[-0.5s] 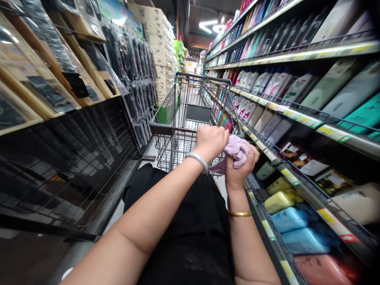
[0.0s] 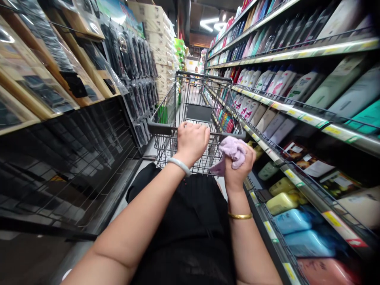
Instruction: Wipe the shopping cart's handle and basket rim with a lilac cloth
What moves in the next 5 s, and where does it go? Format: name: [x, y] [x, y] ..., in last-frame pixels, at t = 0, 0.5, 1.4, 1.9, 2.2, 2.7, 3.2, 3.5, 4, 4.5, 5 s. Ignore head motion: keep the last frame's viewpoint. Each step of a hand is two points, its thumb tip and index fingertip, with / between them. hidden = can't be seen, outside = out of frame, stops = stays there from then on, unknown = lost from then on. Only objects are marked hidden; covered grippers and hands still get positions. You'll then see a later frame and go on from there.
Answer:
lilac cloth: [232, 152] [229, 149] [218, 148] [216, 156] [214, 161] [220, 159] [221, 159] [214, 164] [211, 162] [208, 151] [203, 146]
left hand: [210, 128]/[206, 135] [211, 132]/[205, 137] [211, 135]/[207, 139] [212, 135]/[207, 140] [213, 136]/[208, 140] [213, 136]/[208, 140] [214, 136]/[209, 140] [213, 136]/[208, 140] [213, 135]/[208, 141] [190, 130]/[190, 136] [192, 133]/[190, 139]
right hand: [226, 152]/[235, 146] [224, 149]/[234, 142] [216, 151]/[221, 142] [214, 157]/[217, 147] [213, 162]/[214, 153] [219, 161]/[222, 153] [218, 159]/[222, 151] [213, 163]/[214, 154] [210, 161]/[211, 151] [207, 154]/[209, 145] [200, 151]/[201, 140]

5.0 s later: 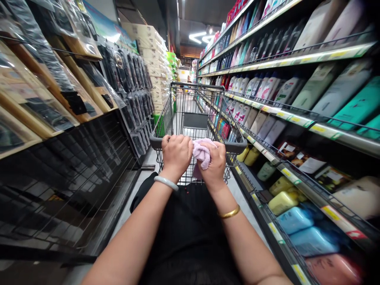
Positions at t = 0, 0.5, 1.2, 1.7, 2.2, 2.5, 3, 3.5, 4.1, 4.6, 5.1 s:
lilac cloth: [202, 153] [200, 157] [198, 151] [193, 156] [196, 156] [195, 159] [200, 158] [214, 157] [188, 161] [187, 156] [188, 162]
wire shopping cart: [195, 129] [194, 130] [196, 129] [194, 130] [193, 130] [193, 130] [194, 130] [195, 129] [203, 135] [206, 137] [207, 137]
left hand: [192, 141]/[190, 147] [191, 141]/[189, 148] [184, 138]/[182, 144] [187, 142]/[183, 148] [187, 144]/[184, 148] [187, 145]/[185, 148] [190, 147]/[188, 149] [191, 148]/[190, 146] [177, 143]/[176, 147] [181, 146]/[176, 150] [180, 148]/[178, 146]
right hand: [201, 157]/[200, 148] [201, 159]/[200, 150] [197, 155]/[197, 144] [192, 159]/[190, 150] [195, 160]/[193, 150] [194, 162]/[192, 154] [199, 161]/[199, 151] [214, 161]/[215, 151] [190, 162]/[188, 152] [190, 158]/[186, 148] [189, 165]/[185, 155]

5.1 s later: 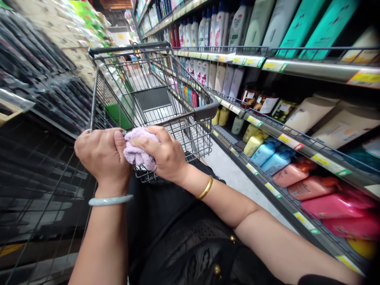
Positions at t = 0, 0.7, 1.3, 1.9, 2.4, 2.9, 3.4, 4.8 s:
lilac cloth: [140, 148] [151, 168] [155, 153] [162, 156] [168, 155] [175, 150] [175, 139] [193, 143]
wire shopping cart: [154, 111] [149, 110] [147, 110] [146, 111] [147, 112] [147, 111] [148, 107] [150, 106]
left hand: [120, 135]/[124, 134] [122, 137]/[126, 134] [122, 138]/[127, 134] [123, 138]/[127, 134] [123, 138]/[128, 134] [123, 138]/[126, 133] [113, 127]/[122, 129] [143, 126]/[143, 125]
right hand: [141, 151]/[134, 142] [149, 168]/[142, 164] [158, 155]/[150, 149] [165, 157]/[158, 151] [170, 155]/[164, 148] [177, 151]/[172, 144] [176, 144]/[172, 135] [194, 142]/[189, 134]

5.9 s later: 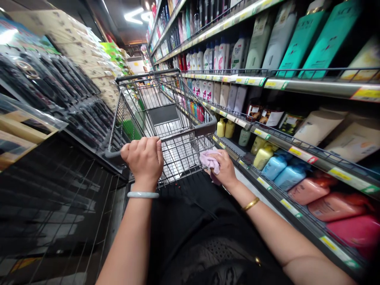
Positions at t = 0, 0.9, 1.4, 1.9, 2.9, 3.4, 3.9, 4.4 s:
lilac cloth: [210, 162] [202, 164] [195, 165] [188, 168] [180, 181] [176, 181] [170, 182] [160, 182]
left hand: [160, 143]/[159, 141] [160, 143]/[160, 142] [160, 143]/[160, 142] [161, 144]/[161, 143] [158, 143]/[159, 143] [147, 144]/[143, 152] [149, 145]/[147, 153] [150, 146]/[147, 154]
right hand: [210, 163]/[207, 157] [203, 166]/[198, 157] [196, 167]/[191, 160] [189, 172]/[184, 165] [178, 181]/[174, 174] [174, 181]/[171, 176] [168, 183]/[164, 177] [158, 184]/[156, 176]

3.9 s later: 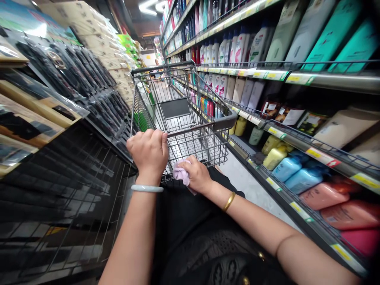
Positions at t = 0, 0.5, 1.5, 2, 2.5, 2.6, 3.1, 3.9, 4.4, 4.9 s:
lilac cloth: [181, 173] [172, 172] [167, 190] [179, 183] [184, 184] [186, 180] [191, 174] [203, 168] [209, 166] [216, 160]
right hand: [180, 174]/[176, 167] [171, 173]/[169, 166] [160, 186]/[161, 181] [180, 184]/[176, 180] [186, 184]/[181, 179] [187, 180]/[182, 175] [193, 175]/[188, 169] [205, 169]/[201, 162] [211, 166]/[206, 161] [216, 161]/[213, 154]

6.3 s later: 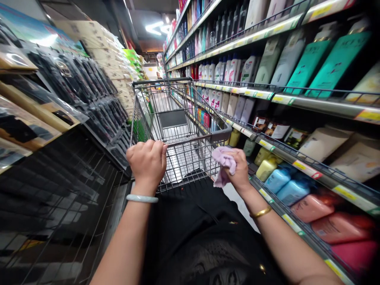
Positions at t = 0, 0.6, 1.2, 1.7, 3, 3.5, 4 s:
lilac cloth: [224, 163] [226, 167] [223, 167] [222, 152] [213, 138] [202, 129] [203, 123]
wire shopping cart: [176, 131] [176, 130] [175, 129] [177, 129] [180, 124] [179, 122] [177, 120]
left hand: [166, 147]/[162, 151] [166, 147]/[161, 151] [167, 145]/[163, 150] [176, 141]/[172, 147] [188, 127]/[187, 139] [182, 120]/[183, 129] [185, 117]/[184, 128]
right hand: [224, 165]/[222, 156] [226, 166]/[225, 158] [222, 163]/[222, 156] [220, 147]/[222, 140] [213, 135]/[210, 126] [202, 127]/[197, 118] [202, 121]/[199, 114]

